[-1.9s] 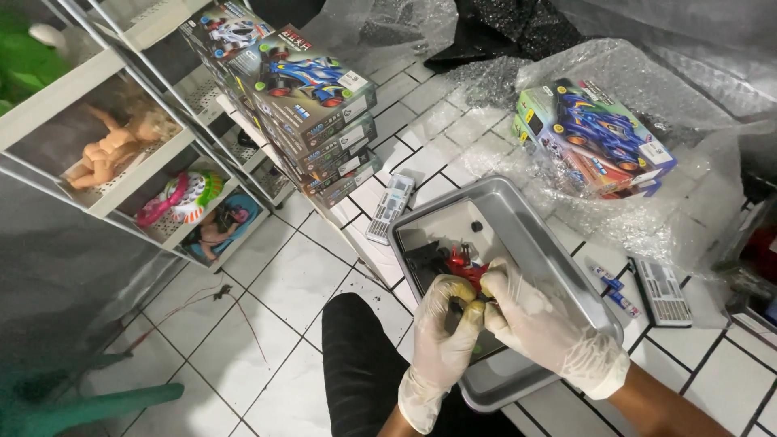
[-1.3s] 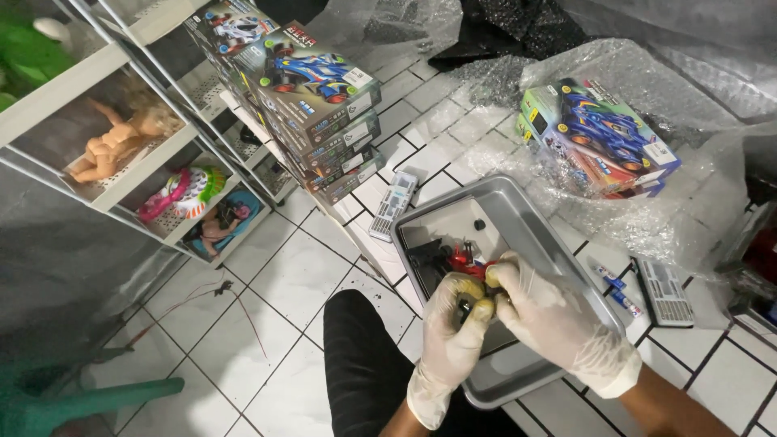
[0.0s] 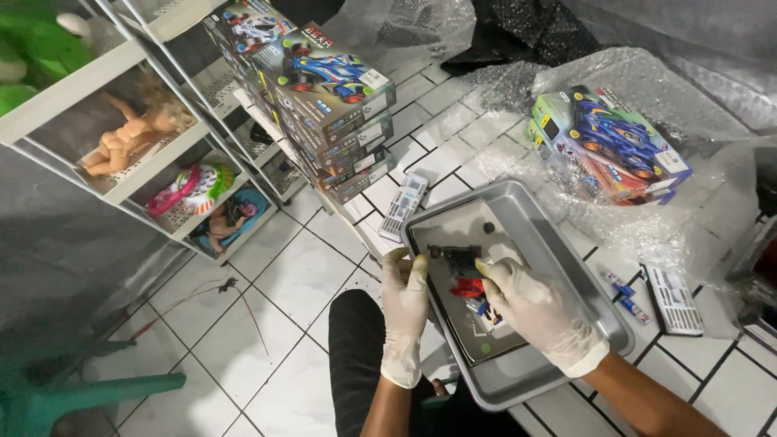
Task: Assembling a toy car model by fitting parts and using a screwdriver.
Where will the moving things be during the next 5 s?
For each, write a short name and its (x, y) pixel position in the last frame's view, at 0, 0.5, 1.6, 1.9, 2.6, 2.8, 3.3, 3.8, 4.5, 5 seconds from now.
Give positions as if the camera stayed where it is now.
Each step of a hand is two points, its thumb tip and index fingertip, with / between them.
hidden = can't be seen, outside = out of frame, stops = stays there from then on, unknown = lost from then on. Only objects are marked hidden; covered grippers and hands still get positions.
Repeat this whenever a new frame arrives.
black toy car chassis: (456, 267) (429, 259) (463, 315) (488, 312) (516, 283) (491, 290) (477, 289) stops
blue-handled screwdriver: hidden hidden (553, 277) (548, 273) (527, 268) (522, 272) (507, 282) (505, 285) (504, 288) (512, 278)
small black motor housing with shaft: (404, 263) hidden hidden hidden (440, 277) (434, 273) (457, 294) (460, 288) (466, 295) (478, 303)
left hand: (423, 260)/(409, 250) (411, 265)/(411, 254) (433, 279)/(440, 279) (460, 286)/(462, 299) (450, 275)/(449, 277) (441, 273)/(442, 271) (470, 294)/(474, 296) (473, 292)/(469, 284) (486, 293)/(479, 285) (496, 298)/(496, 289)
right hand: (478, 281)/(484, 278) (477, 317)/(466, 297) (532, 282)/(529, 263) (532, 283)/(521, 267) (504, 271)/(509, 267) (479, 278)/(487, 274) (487, 300)/(490, 270) (488, 298)/(480, 273) (499, 295)/(496, 270) (514, 286)/(504, 261)

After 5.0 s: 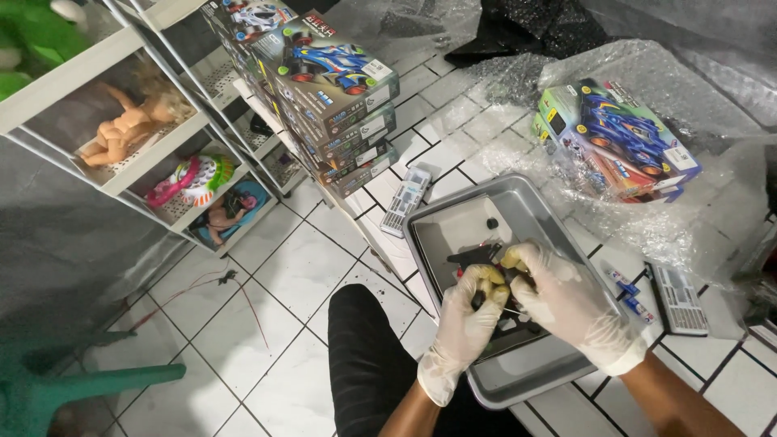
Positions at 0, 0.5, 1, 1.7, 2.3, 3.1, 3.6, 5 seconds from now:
small black motor housing with shaft: (483, 300) (467, 280) (481, 288) (461, 280) (473, 286) (473, 288) (478, 289) (428, 268)
left hand: (502, 295)/(503, 286) (475, 296)/(479, 267) (500, 291)/(486, 276) (472, 292)/(469, 262) (487, 293)/(481, 284) (489, 293)/(485, 285) (496, 292)/(492, 284) (452, 266)/(436, 256)
right hand: (520, 283)/(511, 258) (528, 276)/(523, 257) (510, 293)/(490, 272) (517, 268)/(513, 256) (502, 291)/(501, 261) (502, 293)/(500, 271) (507, 288)/(504, 266) (493, 283)/(496, 261)

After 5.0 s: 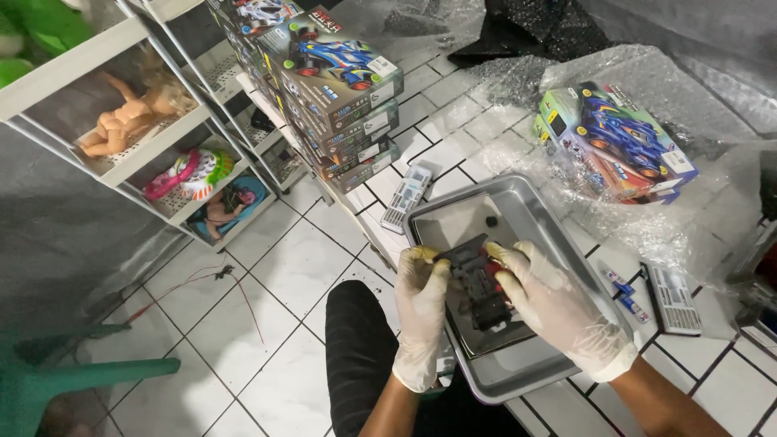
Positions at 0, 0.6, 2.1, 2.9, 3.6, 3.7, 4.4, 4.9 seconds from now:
black toy car chassis: (480, 283) (501, 284) (515, 264) (480, 262) (469, 253) stops
blue-handled screwdriver: hidden (513, 275) (541, 250) (538, 261) (528, 271) (529, 268) (492, 295) (500, 290)
small black motor housing with shaft: (427, 266) hidden hidden hidden (481, 282) (480, 282) hidden hidden
left hand: (452, 264)/(436, 255) (492, 294)/(494, 260) (502, 293)/(512, 252) (464, 271)/(450, 237) (496, 291)/(493, 272) (498, 291)/(495, 271) (455, 276)/(432, 249) (457, 275)/(443, 260)
right hand: (492, 281)/(495, 260) (506, 277)/(514, 244) (554, 260)/(538, 229) (518, 270)/(514, 252) (508, 287)/(495, 258) (510, 282)/(499, 261) (490, 303)/(483, 286) (494, 285)/(480, 277)

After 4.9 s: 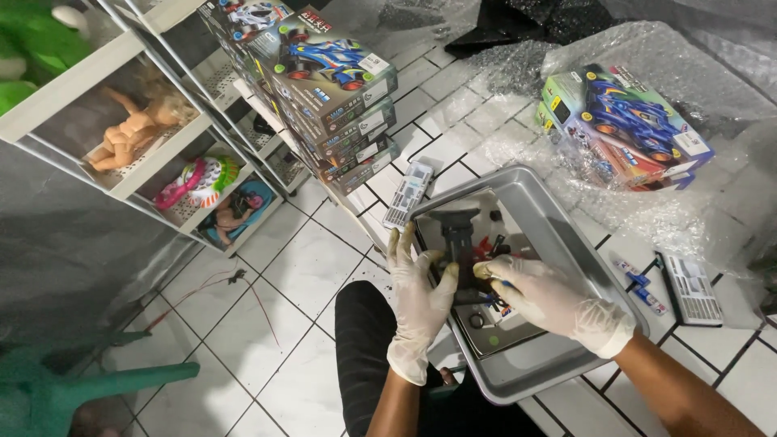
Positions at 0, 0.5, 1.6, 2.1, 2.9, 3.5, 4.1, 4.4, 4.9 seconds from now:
black toy car chassis: (460, 252) (503, 259) (497, 250) (436, 238) (509, 225) stops
blue-handled screwdriver: (504, 284) (533, 256) (540, 257) (550, 251) (543, 251) (543, 244) (578, 216) (573, 222) (579, 218)
open cardboard box base with loose car parts: (487, 271) (487, 271) (487, 271) (487, 271) (495, 269) (494, 267) (502, 237) (501, 243) (490, 248)
left hand: (458, 271)/(443, 256) (492, 286)/(482, 270) (479, 274)/(474, 269) (424, 256)/(422, 249) (455, 275)/(431, 236) (443, 276)/(428, 231) (462, 269)/(425, 231) (461, 292)/(434, 229) (441, 280)/(429, 231)
right hand: (498, 280)/(483, 271) (520, 255)/(518, 237) (511, 262)/(512, 248) (527, 258)/(522, 246) (534, 261)/(543, 247) (538, 249)/(536, 242) (564, 227)/(568, 206) (558, 236)/(559, 215) (560, 227)/(563, 212)

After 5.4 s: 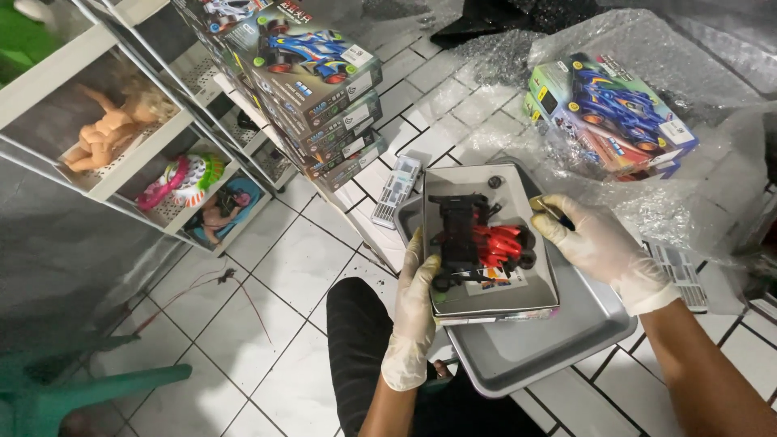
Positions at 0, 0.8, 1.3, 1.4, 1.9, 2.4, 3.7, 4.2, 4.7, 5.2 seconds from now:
blue-handled screwdriver: (557, 215) (575, 208) (606, 184) (609, 182) hidden hidden hidden hidden hidden hidden
open cardboard box base with loose car parts: (489, 243) (511, 230) (533, 206) (538, 206) (501, 230) (510, 227) outside hidden hidden hidden
screwdriver bit case: (396, 191) (396, 191) (396, 191) (396, 191) (396, 191) (396, 191) (396, 191) (396, 191) (378, 175) (379, 173)
left hand: (432, 266)/(424, 231) (420, 260)/(451, 227) (408, 255)/(449, 223) (408, 255)/(448, 225) (461, 277)/(466, 239) (446, 265)/(449, 236) (474, 273)/(502, 255) (380, 238)/(372, 213) (368, 214)/(357, 178) (372, 214)/(354, 194)
right hand: (538, 225)/(541, 206) (565, 216)/(569, 197) (593, 194)/(595, 176) (598, 195)/(601, 175) (553, 211)/(553, 186) (576, 222)/(572, 197) unknown

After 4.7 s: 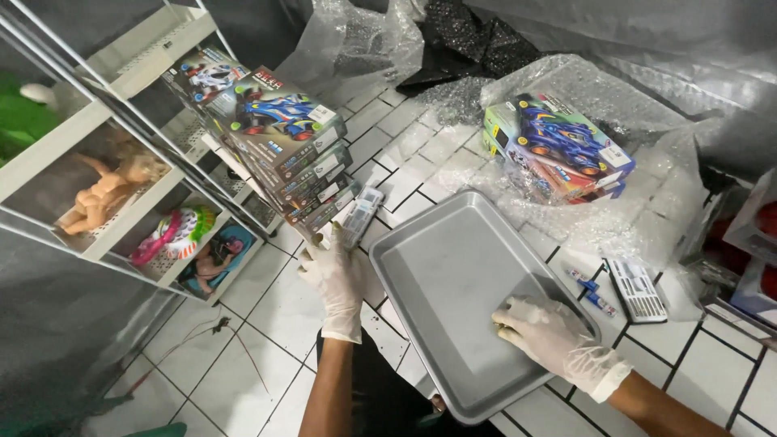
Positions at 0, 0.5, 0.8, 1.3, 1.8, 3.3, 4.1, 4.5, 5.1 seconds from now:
box lid with blue race car picture: (559, 138) (559, 138) (559, 138) (559, 138) (559, 138) (446, 261) (470, 282) (459, 279) (405, 174)
cardboard box base with assembled red car: hidden hidden hidden hidden hidden hidden hidden (498, 369) (473, 306)
left hand: (351, 255)/(338, 221) (354, 254)/(336, 237) (363, 264)/(351, 245) (347, 279)/(343, 264) (323, 309)/(324, 295) (403, 282)/(384, 262) (420, 307)/(411, 282) (419, 309)/(379, 265) (389, 213)/(393, 170)
right hand: (505, 333)/(498, 315) (551, 292)/(538, 284) (534, 285)/(539, 283) (543, 289)/(537, 277) (573, 212)/(588, 187) (508, 285)/(507, 260) (529, 315)/(534, 297) (561, 297)/(532, 273) (534, 333)/(531, 292)

